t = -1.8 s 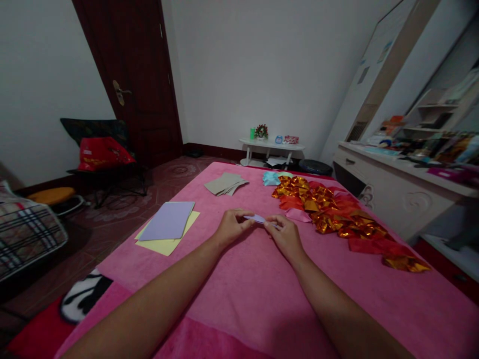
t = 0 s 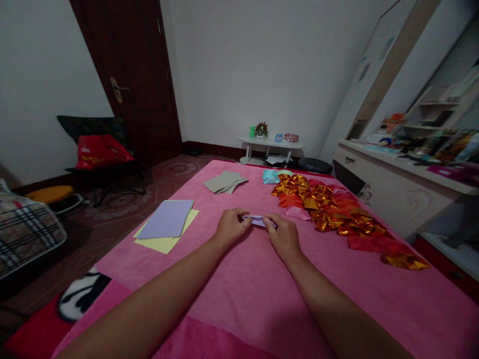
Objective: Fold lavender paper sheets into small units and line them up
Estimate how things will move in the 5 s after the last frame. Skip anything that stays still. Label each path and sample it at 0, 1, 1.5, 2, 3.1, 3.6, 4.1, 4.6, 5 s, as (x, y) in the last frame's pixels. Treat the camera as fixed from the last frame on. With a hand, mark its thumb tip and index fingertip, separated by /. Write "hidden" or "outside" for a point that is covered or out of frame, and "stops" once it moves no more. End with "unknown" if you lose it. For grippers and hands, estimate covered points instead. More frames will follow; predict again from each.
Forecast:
left hand: (249, 220)/(252, 217) (256, 216)/(251, 228) (256, 218)/(250, 229) (249, 210)/(247, 225) (253, 215)/(248, 226) (252, 213)/(249, 227) (251, 210)/(249, 223) (252, 213)/(250, 226) (253, 213)/(250, 227)
right hand: (266, 219)/(263, 220) (269, 218)/(268, 227) (271, 215)/(269, 230) (262, 219)/(265, 236) (266, 218)/(266, 233) (265, 218)/(265, 234) (267, 218)/(266, 232) stops

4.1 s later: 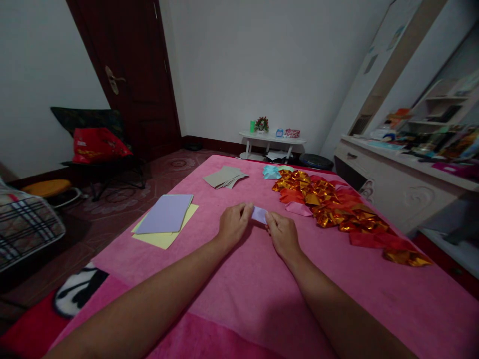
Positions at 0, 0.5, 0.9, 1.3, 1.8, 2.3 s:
small folded lavender paper unit: (259, 214) (260, 216) (261, 216) (259, 207) (264, 179) (266, 177)
right hand: (268, 213)/(267, 228) (270, 213)/(270, 228) (272, 212)/(270, 227) (272, 213)/(269, 215) (278, 177)/(276, 178) (276, 176)/(276, 175)

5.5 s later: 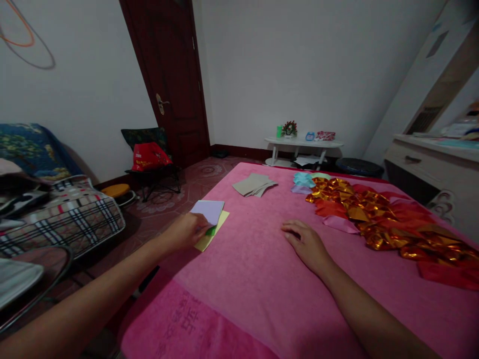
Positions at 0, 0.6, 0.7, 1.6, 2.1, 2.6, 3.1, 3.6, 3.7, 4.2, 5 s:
lavender paper sheet: hidden (225, 219) (243, 217) (272, 225) (303, 253) (301, 237) (299, 235) (299, 225) (299, 226) (300, 230) (293, 206)
right hand: (288, 233)/(281, 230) (287, 232)/(282, 226) (290, 228)/(290, 214) (298, 235)/(278, 216) (321, 258)/(304, 252) (315, 243)/(313, 249) (310, 240)/(316, 243) (318, 225)/(315, 231) (318, 225)/(316, 231) (319, 225)/(313, 225) (309, 202)/(306, 201)

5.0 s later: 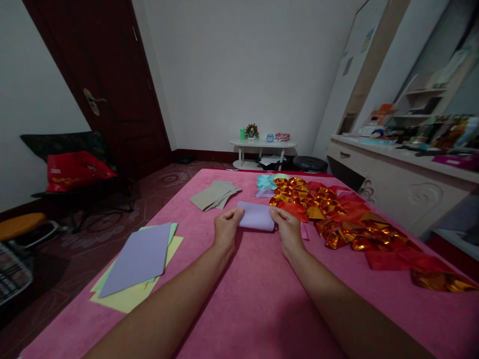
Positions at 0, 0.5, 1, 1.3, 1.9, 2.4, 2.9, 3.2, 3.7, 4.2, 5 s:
left hand: (246, 209)/(245, 209) (246, 213)/(245, 210) (246, 215)/(245, 217) (246, 214)/(245, 215) (247, 217)/(244, 218) (244, 213)/(243, 215) (245, 214)/(243, 215) (245, 214)/(242, 215) (245, 214)/(239, 211) (245, 215)/(242, 214) (250, 219)/(243, 206)
right hand: (271, 210)/(269, 208) (271, 213)/(267, 212) (272, 214)/(274, 214) (271, 215)/(273, 214) (274, 214)/(278, 213) (273, 215)/(277, 215) (274, 215)/(278, 215) (275, 215)/(281, 215) (274, 215)/(280, 213) (273, 216)/(274, 211) (275, 214)/(278, 211)

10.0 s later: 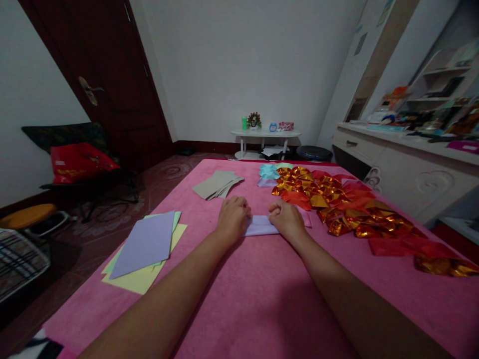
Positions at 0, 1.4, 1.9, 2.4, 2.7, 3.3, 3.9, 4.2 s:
lavender paper sheet: (259, 225) (262, 226) (261, 227) (261, 226) (261, 226) (258, 225) (258, 222) (267, 209)
right hand: (276, 216)/(270, 212) (232, 224)/(234, 204) (276, 216)/(277, 206) (311, 212)/(315, 216) (323, 208)/(318, 205) (242, 249)/(252, 220) (264, 211)/(266, 203) (278, 200)/(281, 196)

